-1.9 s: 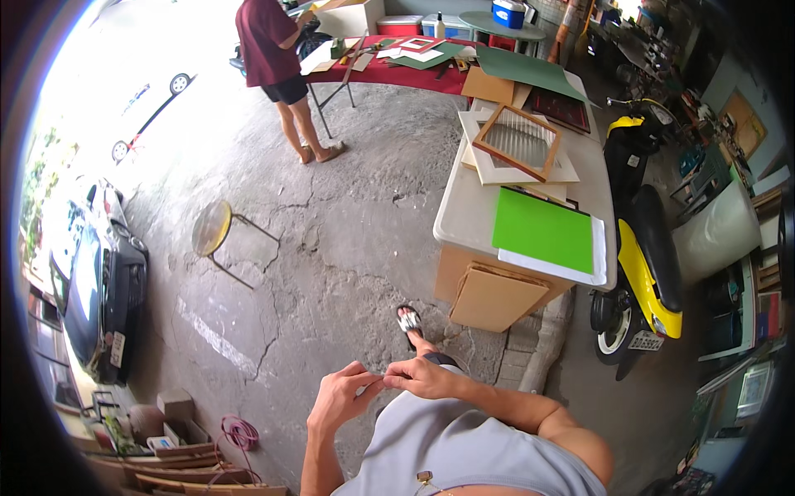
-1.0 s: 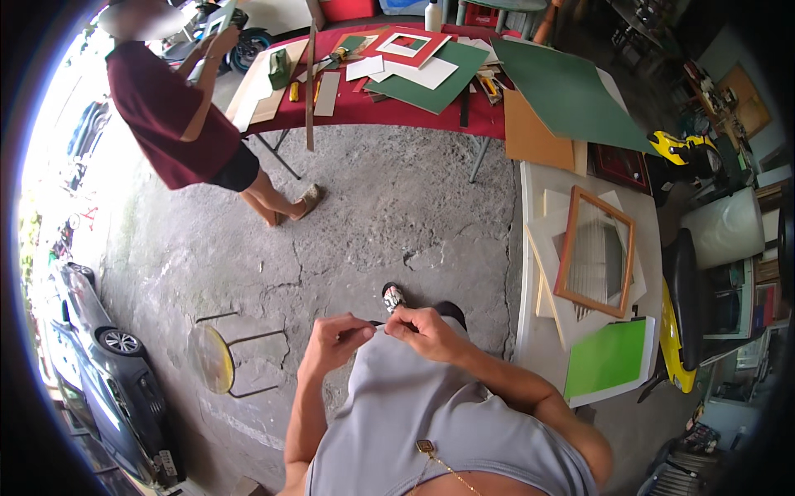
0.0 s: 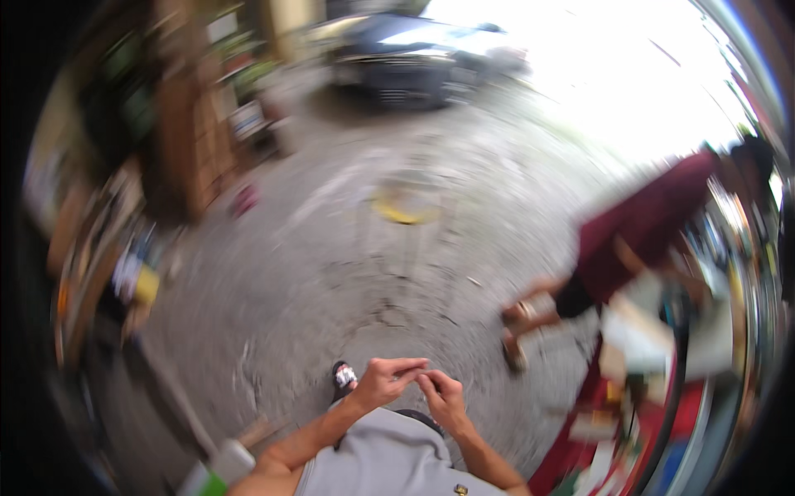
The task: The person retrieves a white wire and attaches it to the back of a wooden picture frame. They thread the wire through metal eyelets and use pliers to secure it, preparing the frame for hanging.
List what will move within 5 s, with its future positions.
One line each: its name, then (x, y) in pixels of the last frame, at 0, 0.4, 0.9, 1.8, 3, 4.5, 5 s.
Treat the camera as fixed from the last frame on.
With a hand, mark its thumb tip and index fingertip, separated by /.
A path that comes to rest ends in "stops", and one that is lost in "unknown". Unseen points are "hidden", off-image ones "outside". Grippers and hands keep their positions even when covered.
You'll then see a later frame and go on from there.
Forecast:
thin white wire: (421, 371) (260, 281) (192, 202) (128, 153) (114, 129) (117, 111) (111, 109)
left hand: (417, 371)/(421, 358) (253, 277)/(254, 274) (189, 204)/(189, 205) (85, 172)/(86, 172) (73, 149)/(74, 149) (101, 105)/(101, 106) (97, 104)/(97, 105)
right hand: (418, 378)/(415, 378) (262, 286)/(267, 290) (193, 199)/(195, 201) (166, 140)/(168, 142) (141, 116)/(142, 117) (136, 110)/(138, 110) (124, 113)/(125, 113)

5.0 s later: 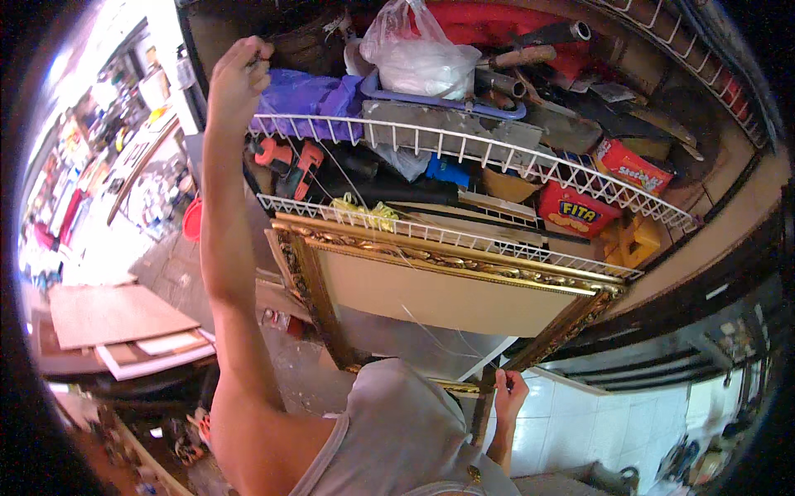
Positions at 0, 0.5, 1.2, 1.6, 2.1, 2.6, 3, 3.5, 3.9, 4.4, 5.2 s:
thin white wire: (379, 248) (361, 310) (176, 49) (146, 100) (152, 85) (248, 137) (438, 344) (499, 360) (510, 334) (507, 336) (440, 345)
left hand: (250, 41)/(260, 45) (157, 75)/(170, 79) unknown
right hand: (501, 372)/(500, 377) (513, 360)/(516, 358) (217, 99)/(232, 68) (231, 73)/(248, 48) (318, 15)/(316, 28) (632, 134)/(616, 160) (554, 303)/(542, 305) (556, 356)/(538, 359) (520, 348)/(504, 338) (502, 341)/(492, 335) (442, 348)/(437, 336)

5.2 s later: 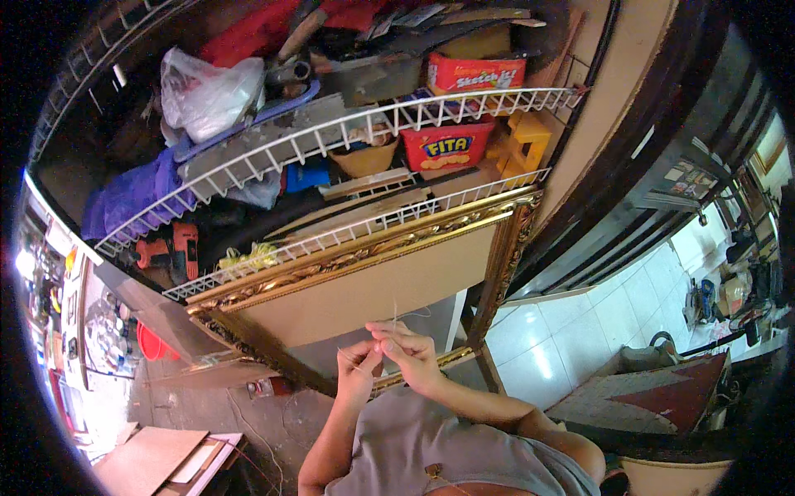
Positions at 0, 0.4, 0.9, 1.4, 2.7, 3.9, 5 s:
thin white wire: (379, 342) (406, 332) (456, 308) (485, 356) (366, 404) (342, 365) (324, 361)
left hand: (381, 344)/(387, 352) (398, 346)/(399, 356) (371, 349)/(372, 360) (427, 407)/(420, 407) (423, 388)/(417, 387) (334, 376)/(332, 369) (320, 366)/(315, 358)
right hand: (380, 345)/(369, 337) (431, 311)/(416, 311) (561, 238)/(553, 251) (553, 291)/(547, 297) (519, 292)/(527, 278) (351, 364)/(350, 361) (330, 366)/(331, 362)

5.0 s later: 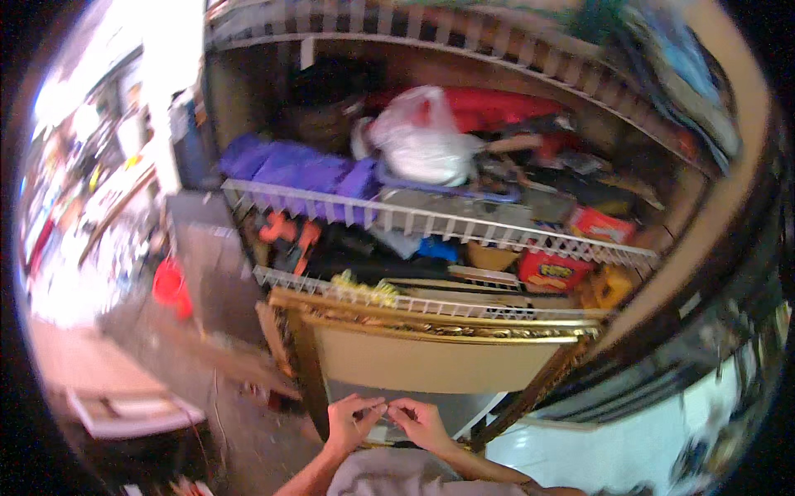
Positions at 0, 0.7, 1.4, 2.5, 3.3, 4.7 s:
thin white wire: (386, 405) (308, 425) (170, 417) (118, 331) (117, 328) (75, 269)
left hand: (384, 408)/(381, 399) (307, 429)/(302, 421) (140, 424)/(143, 426) (75, 340)/(78, 344) (81, 301)/(83, 302) (57, 291)/(59, 293)
right hand: (389, 412)/(387, 409) (315, 426)/(314, 424) (197, 411)/(204, 411) (142, 324)/(148, 327) (137, 337)/(141, 340) (94, 247)/(96, 248)

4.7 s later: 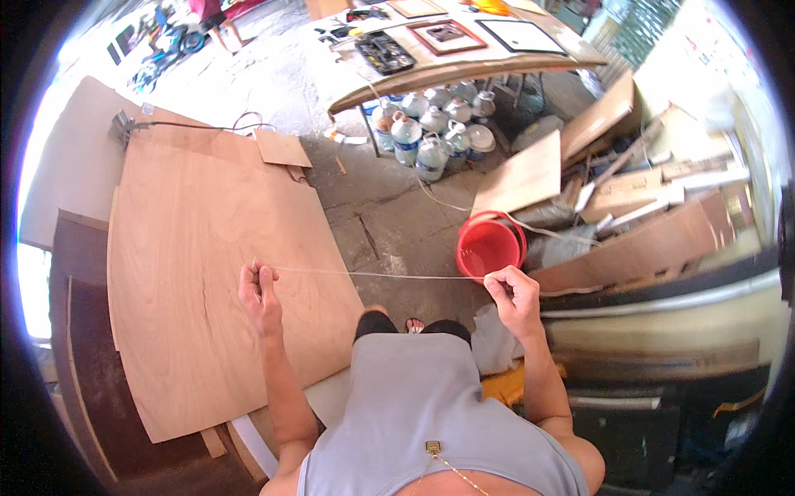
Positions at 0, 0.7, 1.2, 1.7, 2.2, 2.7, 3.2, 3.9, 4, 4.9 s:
thin white wire: (376, 275) (262, 93) (256, 49) (291, 21) (339, 5) (399, 20) (406, 25) (405, 23) (404, 22) (401, 14)
left hand: (263, 265)/(266, 269) (207, 108)/(207, 114) (213, 60)/(212, 64) (267, 23)/(267, 25) (327, 0)/(327, 2) (389, 8)/(387, 10) (393, 13)/(392, 15) (392, 12)/(392, 13) (392, 11)/(392, 13) (398, 6)/(398, 8)
right hand: (489, 280)/(491, 281) (321, 80)/(324, 80) (293, 38)/(296, 38) (320, 19)/(321, 19) (354, 11)/(356, 11) (416, 31)/(419, 34) (425, 36)/(426, 41) (419, 35)/(420, 38) (419, 34)/(419, 38) (415, 21)/(417, 24)

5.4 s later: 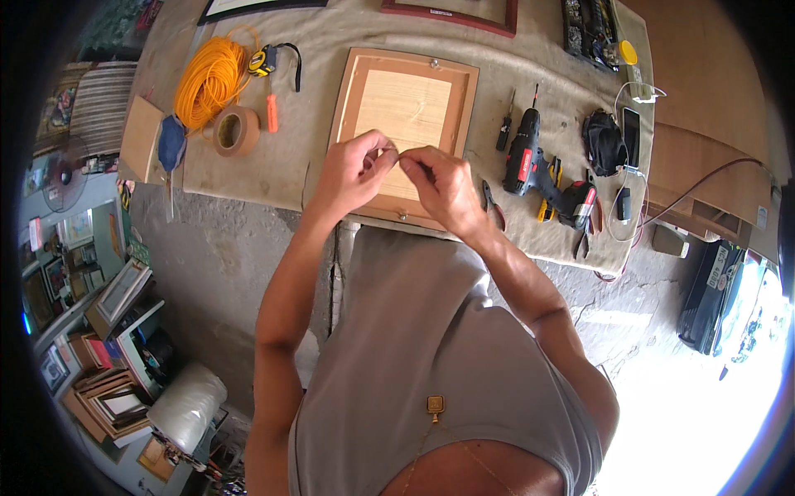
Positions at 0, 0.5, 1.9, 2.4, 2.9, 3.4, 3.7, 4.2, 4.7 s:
thin white wire: (399, 154) (432, 129) (459, 156) (460, 155) (461, 156) (464, 156) (467, 153) (439, 81) (438, 84)
left hand: (395, 154)/(391, 156) (407, 88)/(401, 85) (451, 86)/(443, 82) (444, 76)/(440, 74) (445, 85)/(438, 83) (442, 86)/(437, 83) (446, 80)/(448, 77) (437, 83)/(434, 77) (432, 98)/(431, 102)
right hand: (405, 165)/(407, 158) (451, 73)/(451, 75) (447, 76)/(450, 79) (446, 75)/(447, 78) (444, 75)/(448, 80) (444, 76)/(445, 80) (447, 74)/(447, 79) (444, 80)/(446, 81) (457, 82)/(459, 86)

